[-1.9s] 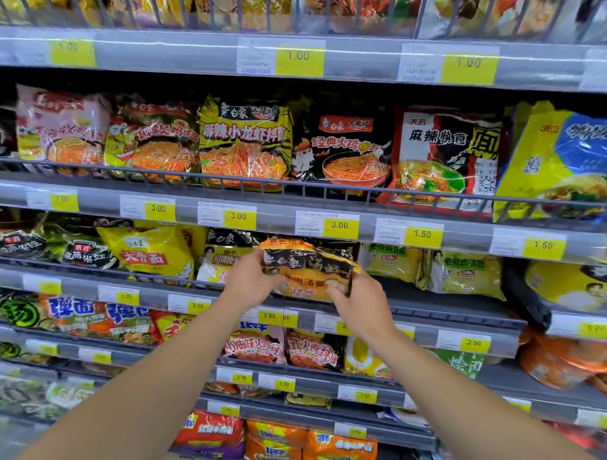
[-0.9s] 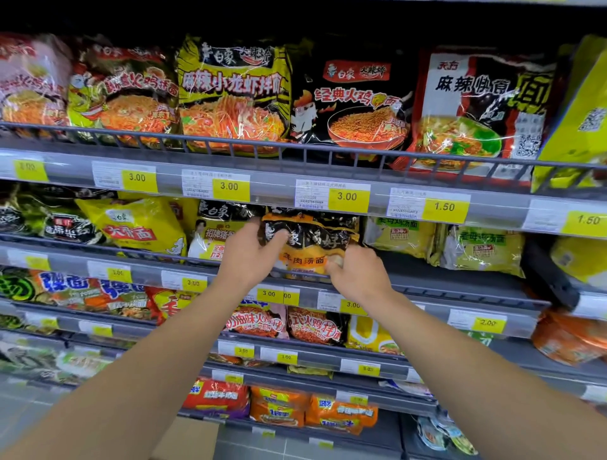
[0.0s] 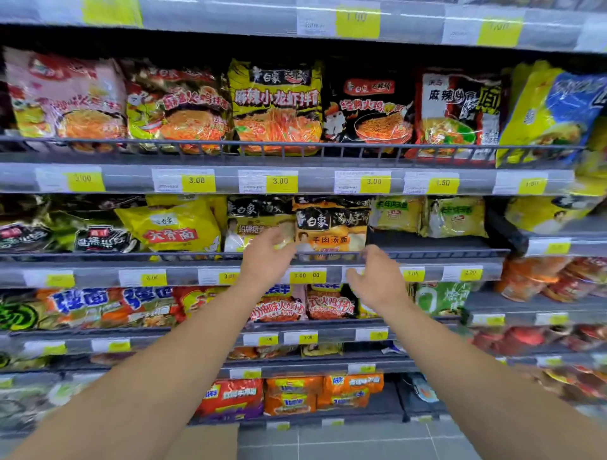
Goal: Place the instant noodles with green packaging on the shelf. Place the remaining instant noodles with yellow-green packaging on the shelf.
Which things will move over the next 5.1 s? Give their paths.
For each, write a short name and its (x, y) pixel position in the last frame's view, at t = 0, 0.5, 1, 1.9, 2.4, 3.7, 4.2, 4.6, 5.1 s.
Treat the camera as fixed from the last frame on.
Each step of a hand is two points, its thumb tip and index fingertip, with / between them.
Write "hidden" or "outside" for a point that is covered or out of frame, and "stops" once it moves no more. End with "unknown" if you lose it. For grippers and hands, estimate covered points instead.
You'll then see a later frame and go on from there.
yellow-green instant noodle packet: (343, 230) hidden hidden hidden hidden outside outside outside (178, 384)
yellow-green instant noodle packet: (368, 190) hidden hidden hidden hidden outside outside outside outside
left hand: (297, 240)/(284, 230) (249, 368)/(246, 355) outside outside outside outside outside outside (164, 400)/(149, 357)
right hand: (347, 268)/(362, 254) (269, 407)/(284, 387) outside outside outside outside outside outside (287, 454)/outside

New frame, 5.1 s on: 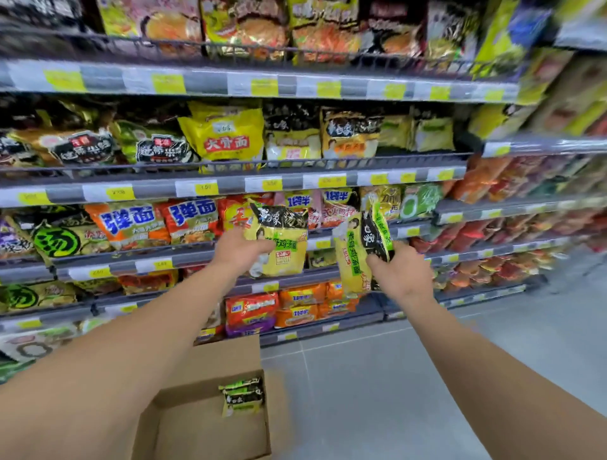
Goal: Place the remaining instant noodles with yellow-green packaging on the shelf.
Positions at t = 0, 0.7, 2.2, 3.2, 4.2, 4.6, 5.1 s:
yellow-green instant noodle packet: (278, 238) (405, 136) (409, 140) (409, 136) (401, 133) stops
yellow-green instant noodle packet: (363, 248) (465, 143) (457, 129) (453, 132) stops
left hand: (279, 240)/(245, 227) (403, 143)/(394, 140) (425, 134)/(391, 127) (414, 139)/(407, 139) (431, 153)/(408, 147) (423, 159)/(410, 152) (368, 251)/(354, 240)
right hand: (371, 255)/(381, 265) (487, 149)/(483, 132) (454, 148)/(450, 132) (421, 141)/(431, 149) (446, 145)/(442, 141) (438, 161)/(436, 156) (385, 259)/(382, 248)

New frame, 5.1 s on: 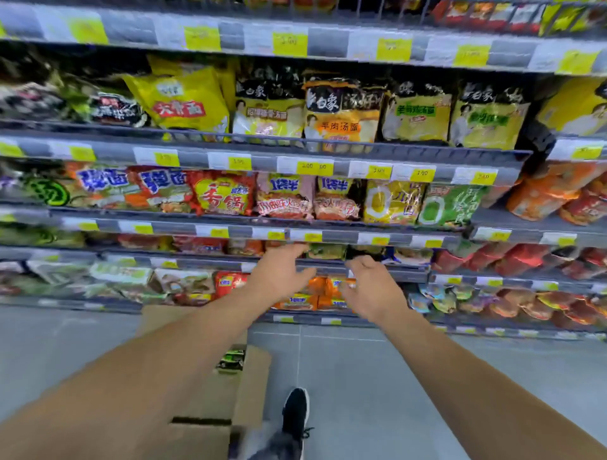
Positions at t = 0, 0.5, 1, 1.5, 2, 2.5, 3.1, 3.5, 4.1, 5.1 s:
yellow-green instant noodle packet: (229, 364) (229, 364) (229, 364) (221, 366) (215, 380) (181, 386) (157, 378) (116, 339) (114, 260) (448, 109)
yellow-green instant noodle packet: (233, 354) (233, 354) (233, 354) (233, 354) (233, 354) (226, 363) (198, 366) (172, 333) (188, 272) (531, 127)
left hand: (315, 269)/(309, 250) (175, 349)/(175, 330) (150, 361)/(151, 350) (188, 369)/(189, 359) (195, 384)/(195, 367) (179, 385)/(175, 384) (155, 376)/(150, 381) (111, 343)/(105, 344) (107, 259)/(84, 265) (451, 102)/(431, 102)
right hand: (342, 282)/(348, 267) (215, 371)/(224, 352) (184, 382)/(194, 369) (216, 378)/(220, 362) (214, 380)/(217, 372) (227, 371)/(225, 354) (190, 364)/(199, 365) (159, 334)/(169, 338) (173, 275)/(182, 287) (558, 126)/(567, 123)

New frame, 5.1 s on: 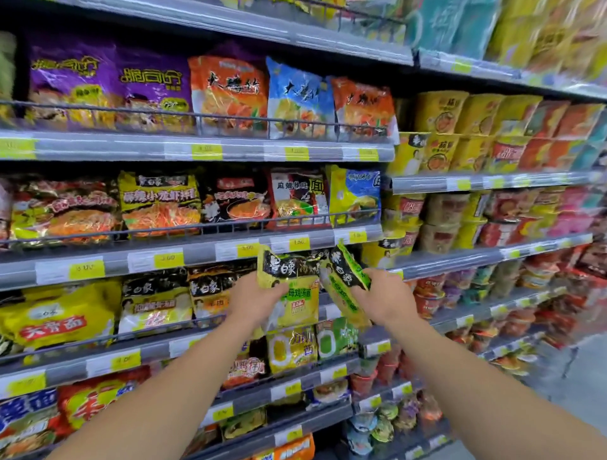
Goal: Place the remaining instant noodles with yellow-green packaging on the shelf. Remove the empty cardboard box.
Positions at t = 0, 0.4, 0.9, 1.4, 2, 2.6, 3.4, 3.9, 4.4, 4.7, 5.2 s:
yellow-green instant noodle packet: (289, 287) (295, 268) (301, 274) (296, 276) (295, 277) (297, 274) hidden hidden hidden hidden hidden
yellow-green instant noodle packet: (345, 283) (342, 265) (338, 272) (340, 273) (343, 268) (345, 266) hidden hidden hidden hidden hidden
left hand: (289, 283)/(275, 288) (288, 274)/(273, 258) (293, 284)/(289, 277) (288, 287)/(272, 285) (304, 299)/(290, 275) (306, 302)/(293, 286) outside outside outside outside outside
right hand: (354, 284)/(359, 279) (364, 268)/(356, 249) (357, 273)/(347, 261) (353, 277)/(343, 260) (336, 293)/(332, 272) (331, 294)/(327, 283) outside outside outside outside outside

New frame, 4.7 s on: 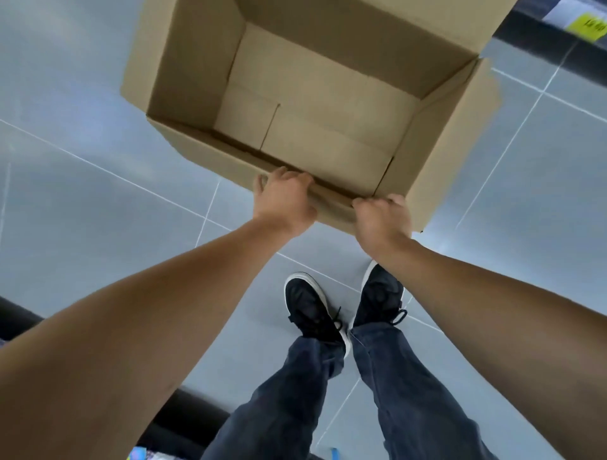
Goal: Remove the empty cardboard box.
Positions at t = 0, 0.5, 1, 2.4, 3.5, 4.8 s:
left hand: (305, 208)/(311, 183) (327, 221)/(340, 215) unknown
right hand: (374, 222)/(360, 219) (482, 268)/(468, 266) unknown

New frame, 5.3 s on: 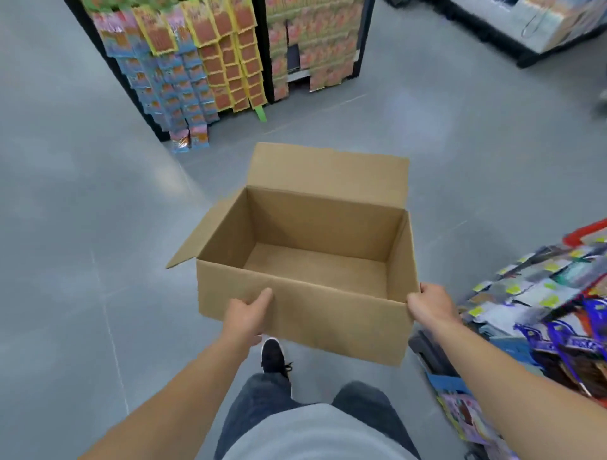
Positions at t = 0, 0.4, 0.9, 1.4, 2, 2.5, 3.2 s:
open brown cardboard box: (313, 251) (348, 195) (450, 150) (516, 169) (499, 196) (459, 237) (459, 253)
left hand: (271, 288)/(256, 303) (317, 217)/(311, 222) (414, 149)/(409, 148) (486, 148)/(479, 149) (486, 170)/(482, 170) (446, 209)/(446, 210) (444, 227)/(442, 227)
right hand: (414, 302)/(409, 304) (418, 267)/(413, 269) (466, 230)/(462, 231) (482, 213)/(476, 217) (442, 205)/(438, 207) (405, 239)/(406, 240) (411, 251)/(408, 260)

